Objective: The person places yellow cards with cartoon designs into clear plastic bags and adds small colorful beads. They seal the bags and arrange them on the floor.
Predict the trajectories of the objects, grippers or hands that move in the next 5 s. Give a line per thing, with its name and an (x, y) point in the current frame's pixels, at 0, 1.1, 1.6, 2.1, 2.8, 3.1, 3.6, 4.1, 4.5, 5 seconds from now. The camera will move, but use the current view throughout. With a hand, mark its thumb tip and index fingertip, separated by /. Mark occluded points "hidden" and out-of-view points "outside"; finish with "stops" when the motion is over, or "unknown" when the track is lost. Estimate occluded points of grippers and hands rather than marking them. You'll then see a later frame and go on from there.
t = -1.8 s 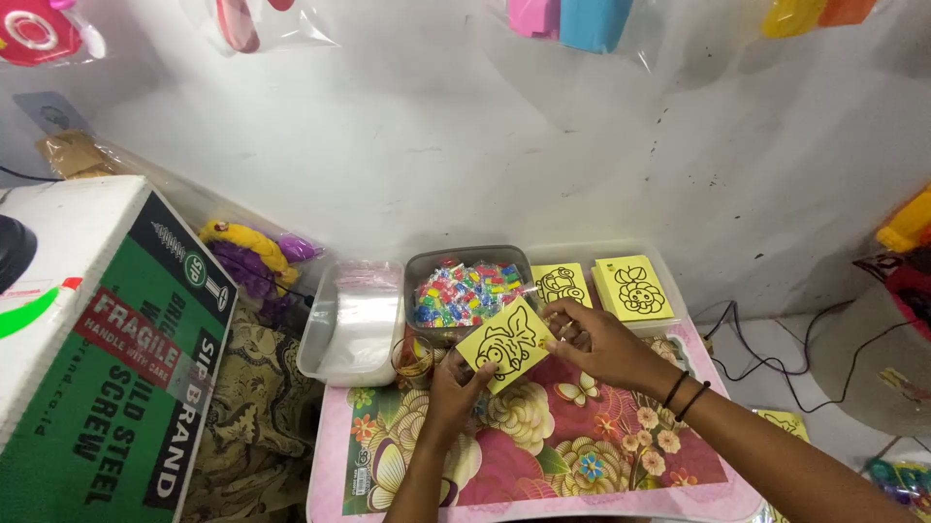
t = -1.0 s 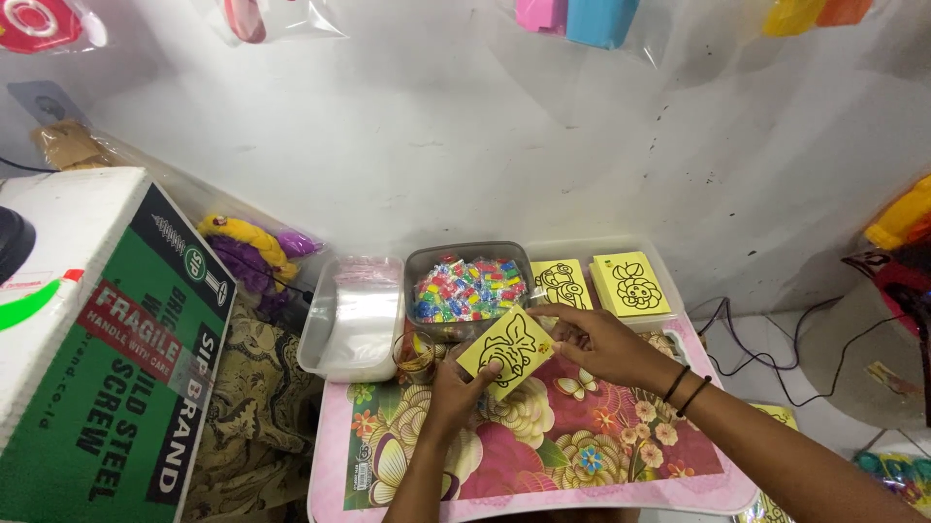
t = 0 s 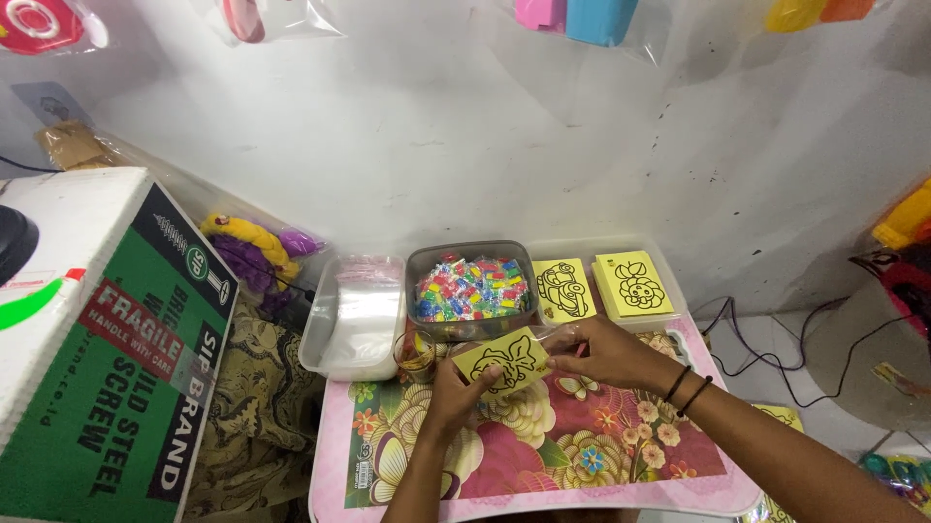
right hand: (557, 366)/(541, 357) (548, 340)/(540, 331) (549, 345)/(547, 343) (547, 345)/(542, 344) (542, 343)/(539, 340) (540, 344)/(538, 336) (538, 345)/(534, 335) (537, 346)/(538, 345) stops

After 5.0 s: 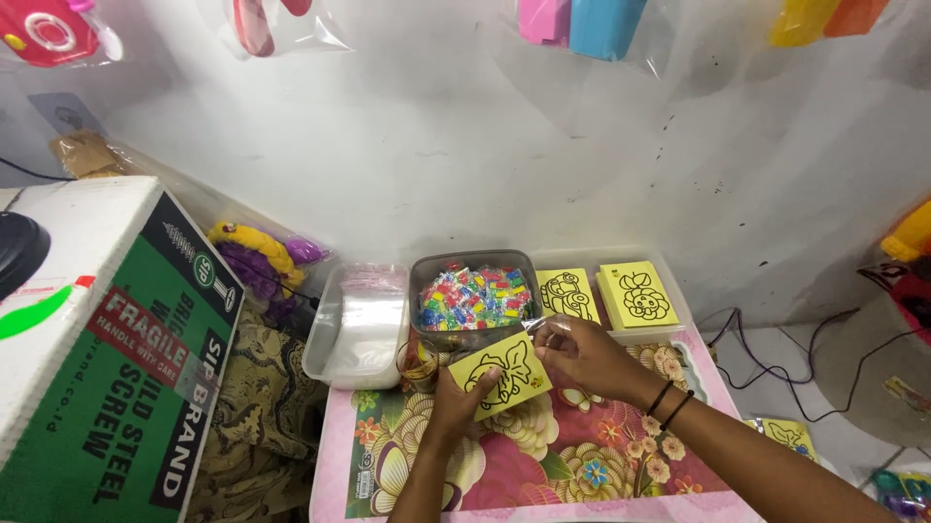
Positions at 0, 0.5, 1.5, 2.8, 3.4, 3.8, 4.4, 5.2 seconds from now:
small packet of colorful beads: hidden hidden hidden (554, 328) (559, 339) (559, 340) (559, 339) (535, 350)
right hand: (540, 353)/(543, 355) (573, 309)/(556, 315) (511, 340)/(507, 317) (570, 315)/(570, 291) (567, 341)/(564, 327) (576, 332)/(574, 305) (577, 335)/(571, 303) (557, 355)/(554, 319)

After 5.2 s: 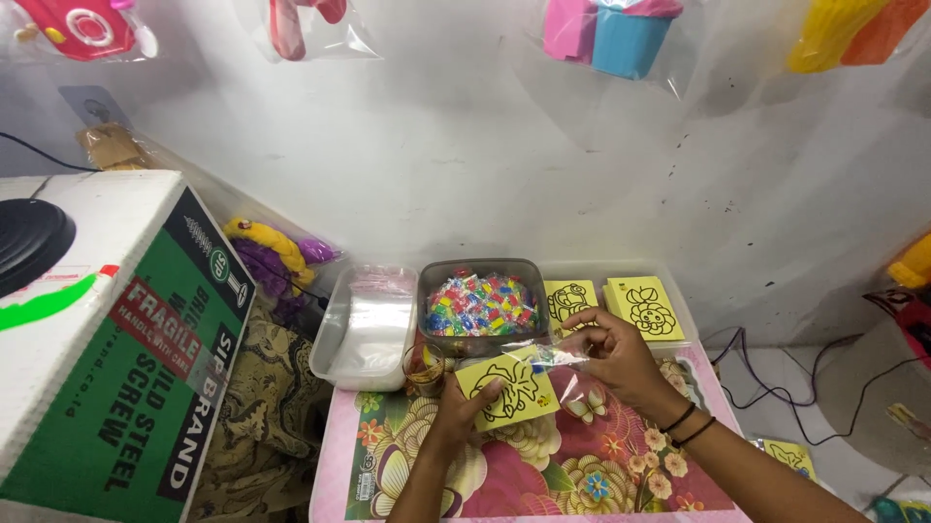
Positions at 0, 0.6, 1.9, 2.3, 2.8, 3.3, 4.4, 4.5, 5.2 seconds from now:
small packet of colorful beads: (543, 359) (530, 360) (548, 328) (526, 365) (526, 373) (524, 370) (558, 363) (560, 362) (569, 361)
right hand: (565, 364)/(563, 328) (554, 368)/(553, 331) (565, 339)/(565, 333) (545, 374)/(540, 364) (543, 384)/(540, 368) (553, 389)/(528, 328) (581, 357)/(573, 355) (583, 357)/(573, 354) (590, 352)/(582, 348)

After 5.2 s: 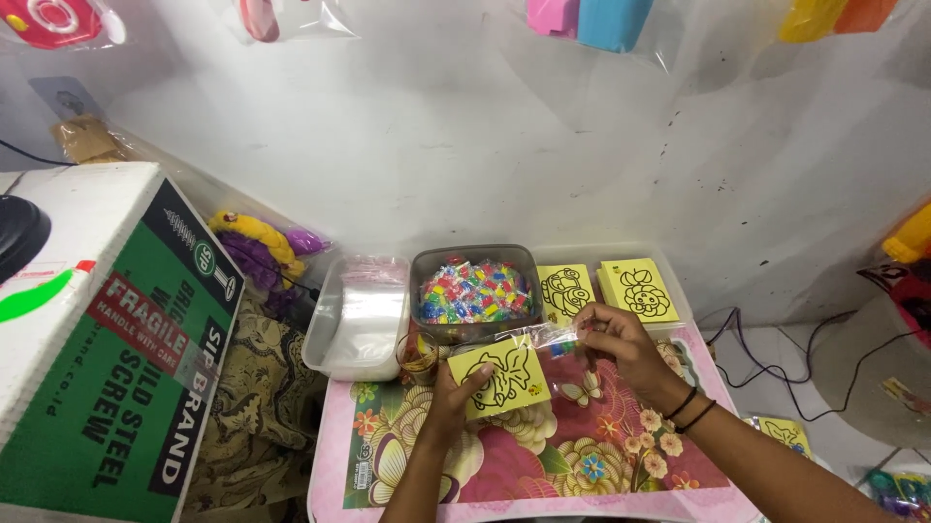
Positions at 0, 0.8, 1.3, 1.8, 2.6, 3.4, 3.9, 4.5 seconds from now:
yellow card with fish drawing: (499, 378) (506, 380) (515, 382) (516, 383) (518, 389) stops
clear plastic bag: (518, 369) (523, 373) (531, 374) (530, 377) (534, 382) (536, 387) (537, 392) (539, 394)
small packet of colorful beads: (563, 347) (537, 357) (535, 364) (536, 370) (530, 380) (518, 376) (511, 377) (509, 379)
left hand: (488, 371)/(490, 359) (498, 376)/(498, 366) (507, 378)/(509, 379) (508, 382)/(509, 378) (513, 385)/(511, 381) (514, 387)/(510, 383) stops
right hand: (584, 338)/(577, 334) (557, 352)/(557, 340) (552, 354)/(569, 356) (550, 352)/(570, 348) (542, 363)/(549, 374) (541, 377)/(551, 385) (541, 380)/(552, 384) (539, 385)/(549, 385)

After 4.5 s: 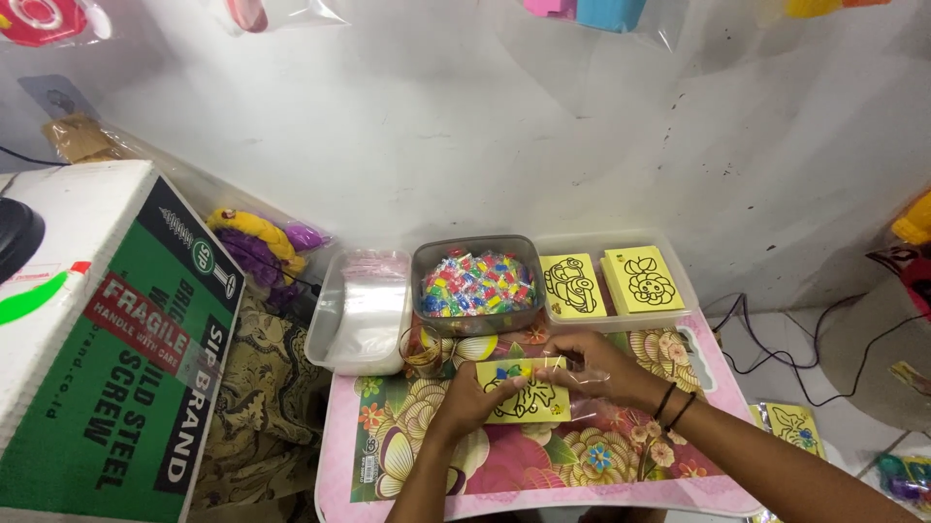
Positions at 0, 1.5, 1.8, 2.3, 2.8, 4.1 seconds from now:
yellow card with fish drawing: (524, 389) (528, 391) (529, 390) (517, 382) (513, 386) (532, 420)
clear plastic bag: (541, 388) (541, 390) (543, 389) (534, 380) (528, 384) (547, 414)
small packet of colorful beads: (511, 373) (503, 370) (502, 370) (493, 364) (489, 366) (502, 401)
left hand: (521, 384)/(518, 377) (525, 385)/(524, 380) (526, 385)/(526, 380) (510, 374)/(514, 369) (507, 377)/(508, 380) (531, 415)/(526, 401)
right hand: (541, 379)/(551, 379) (542, 374)/(543, 374) (538, 375)/(550, 376) (553, 356)/(549, 364) (569, 405)/(566, 400) (584, 376)/(578, 376)

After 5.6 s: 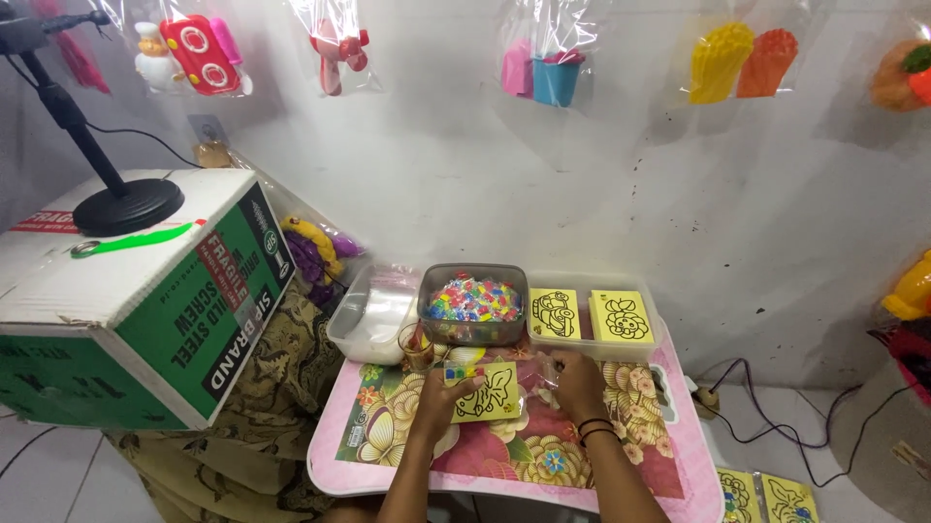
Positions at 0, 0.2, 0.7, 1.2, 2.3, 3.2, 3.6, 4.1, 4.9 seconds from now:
clear plastic bag: (500, 389) (500, 387) (498, 382) (499, 380) (497, 381) (497, 377) (494, 380) (490, 396) (480, 398)
left hand: (479, 383)/(479, 383) (479, 382)/(481, 377) (477, 377)/(479, 371) (477, 374)/(478, 365) (477, 375)/(478, 372) (476, 371)/(479, 368) (474, 374)/(479, 372) (464, 374)/(473, 375) (473, 379)/(471, 364)
right hand: (537, 360)/(546, 374) (538, 359)/(552, 377) (541, 355)/(545, 373) (542, 351)/(552, 380) (544, 354)/(552, 374) (541, 359)/(550, 375) (566, 339)/(559, 360) (442, 360)/(416, 340) (415, 359)/(412, 358)

